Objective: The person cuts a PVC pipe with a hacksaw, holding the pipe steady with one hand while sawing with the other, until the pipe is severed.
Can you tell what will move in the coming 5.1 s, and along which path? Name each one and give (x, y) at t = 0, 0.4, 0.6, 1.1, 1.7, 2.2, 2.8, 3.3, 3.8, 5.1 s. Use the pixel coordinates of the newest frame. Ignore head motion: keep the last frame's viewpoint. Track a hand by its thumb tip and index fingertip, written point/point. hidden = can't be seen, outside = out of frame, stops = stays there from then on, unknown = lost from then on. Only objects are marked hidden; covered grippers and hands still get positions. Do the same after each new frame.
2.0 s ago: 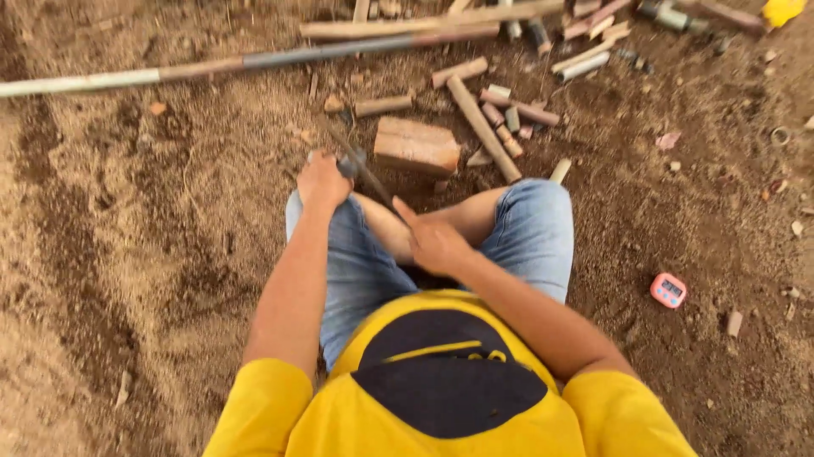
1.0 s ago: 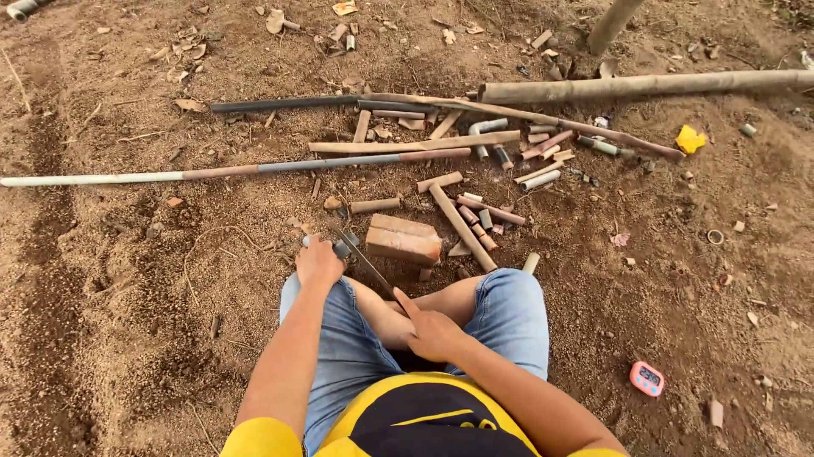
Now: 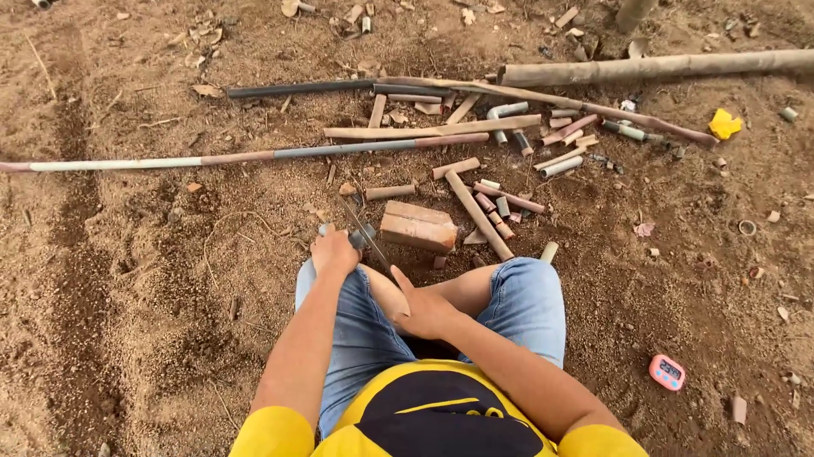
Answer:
hacksaw blade with dark handle: (373, 244) (375, 247) (379, 251) (377, 246) (391, 255) (401, 265) (400, 260) (397, 247) (400, 256) (388, 258)
left hand: (346, 243)/(344, 239) (352, 252)/(345, 243) (353, 253)/(345, 243) (358, 256)/(349, 242) (364, 255)/(357, 241) (367, 253)/(358, 238) (364, 252)/(358, 237) (365, 254)/(362, 239) (369, 254)/(363, 239) (362, 255)/(351, 244)
right hand: (397, 317)/(399, 270) (401, 319)/(402, 271) (406, 315)/(401, 274) (413, 300)/(402, 267) (428, 307)/(417, 277) (440, 315)/(442, 301) (441, 318)/(443, 302) (440, 304)/(435, 284) (443, 306)/(430, 276) (421, 318)/(411, 280)

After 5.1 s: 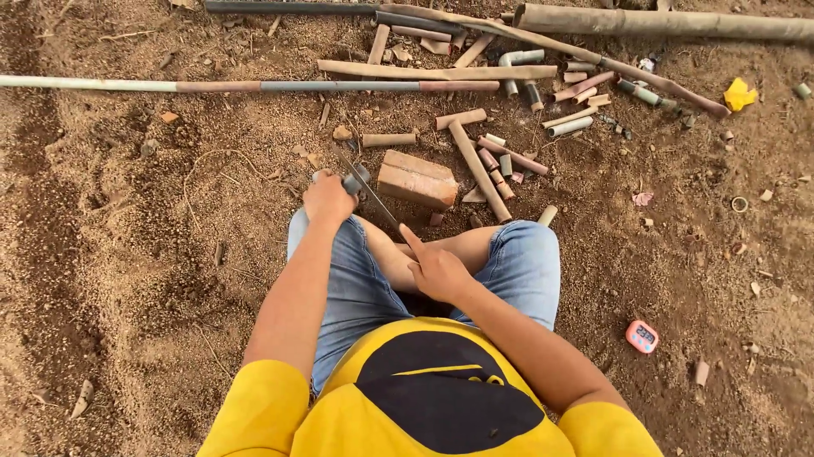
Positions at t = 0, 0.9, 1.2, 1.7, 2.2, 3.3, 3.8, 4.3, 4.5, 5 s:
hacksaw blade with dark handle: (380, 203) (364, 180) (380, 202) (370, 184) (367, 182) (386, 206) (370, 181) (373, 182) (379, 197) (368, 184)
right hand: (412, 268)/(404, 229) (402, 243)/(392, 209) (421, 271)/(411, 233) (409, 251)/(397, 216) (402, 244)/(393, 209) (427, 266)/(415, 234) (403, 251)/(397, 210) (407, 243)/(401, 204) (408, 262)/(402, 219) (394, 251)/(394, 210)

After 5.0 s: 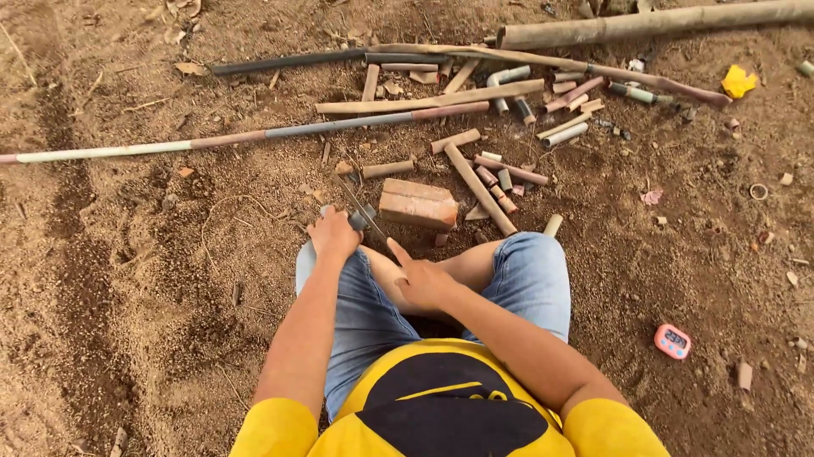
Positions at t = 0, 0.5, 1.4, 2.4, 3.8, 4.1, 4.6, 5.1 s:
hacksaw blade with dark handle: (369, 218) (377, 222) (367, 219) (387, 235) (387, 235) (367, 218) (377, 225) (386, 236)
right hand: (399, 280)/(396, 241) (409, 286)/(401, 245) (400, 285)/(395, 244) (419, 305)/(416, 258) (425, 306)/(419, 260) (396, 284)/(394, 237) (407, 296)/(402, 247) (420, 312)/(416, 262)

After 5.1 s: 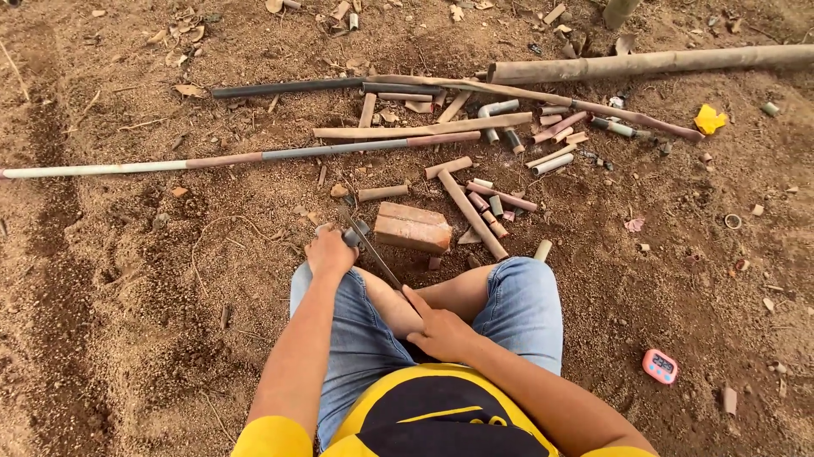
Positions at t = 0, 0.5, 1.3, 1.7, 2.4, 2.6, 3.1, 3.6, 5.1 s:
hacksaw blade with dark handle: (380, 261) (371, 247) (380, 256) (366, 235) (371, 242) (381, 256) (372, 252) (368, 243) (352, 246)
short gray PVC pipe with fitting: (350, 236) (351, 235) (351, 233) (353, 234) (352, 233) (351, 236) (341, 231) (342, 230) (322, 242)
left hand: (353, 250)/(342, 235) (349, 249)/(340, 234) (353, 248)/(344, 238) (355, 247)/(345, 236) (349, 246)/(343, 234) (353, 247)/(344, 242) (344, 242)/(336, 244) (347, 244)/(333, 236) (329, 255)/(307, 248)
right hand: (413, 338)/(409, 288) (400, 323)/(397, 274) (411, 326)/(407, 277) (394, 301)/(392, 259) (400, 314)/(397, 268) (418, 327)/(409, 279) (405, 321)/(399, 272) (399, 309)/(395, 264) (401, 311)/(376, 272)

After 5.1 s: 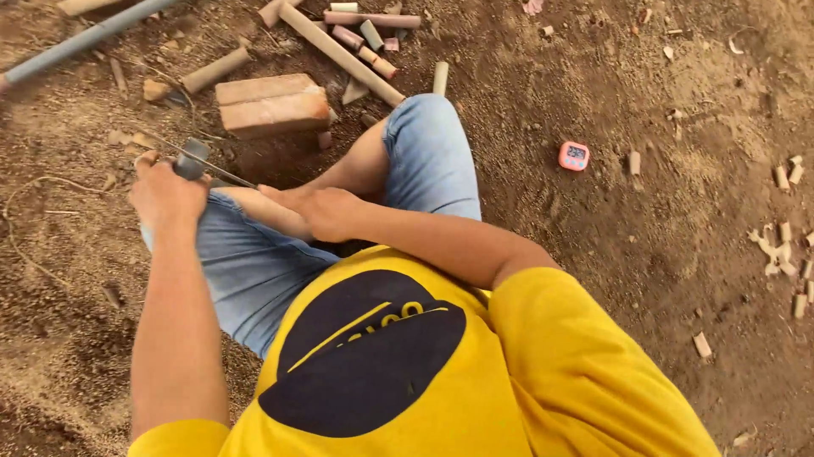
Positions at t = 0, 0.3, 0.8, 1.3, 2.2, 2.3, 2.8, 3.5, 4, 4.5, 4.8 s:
hacksaw blade with dark handle: (214, 168) (213, 161) (231, 162) (238, 153) (239, 164) (260, 172) (249, 165) (257, 171) (238, 162) (235, 157) (264, 174)
short gray PVC pipe with fitting: (189, 164) (181, 156) (200, 149) (222, 154) (212, 152) (212, 150) (213, 147) (211, 149) (214, 151) (225, 153) (214, 148)
left hand: (207, 177)/(175, 178) (200, 168)/(170, 159) (223, 168)/(193, 163) (234, 171)/(211, 161) (223, 171)/(209, 167) (222, 169)/(209, 165) (227, 167)/(212, 161) (220, 170)/(205, 158) (222, 169)/(211, 163) (230, 169)/(213, 153) (227, 161)/(202, 147)
right hand: (314, 220)/(264, 187) (315, 219)/(272, 184) (324, 215)/(295, 192) (307, 192)/(273, 162) (321, 230)/(290, 185) (340, 232)/(310, 191) (327, 221)/(294, 181) (332, 228)/(304, 185) (315, 220)/(281, 178) (314, 213)/(285, 175) (338, 223)/(307, 186)

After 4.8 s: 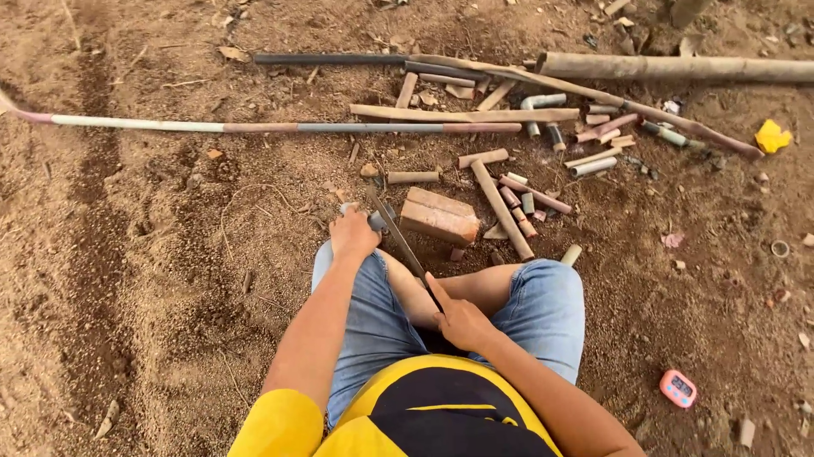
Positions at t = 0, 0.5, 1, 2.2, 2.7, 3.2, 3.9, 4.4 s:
hacksaw blade with dark handle: (407, 251) (398, 236) (391, 234) (406, 246) (411, 258) (403, 251) (405, 255) (394, 238)
right hand: (440, 312)/(431, 274) (426, 302)/(418, 261) (421, 293)/(413, 253) (435, 311)/(429, 268) (444, 325)/(437, 282) (434, 317)/(424, 276) (439, 317)/(429, 279) (419, 308)/(412, 265)

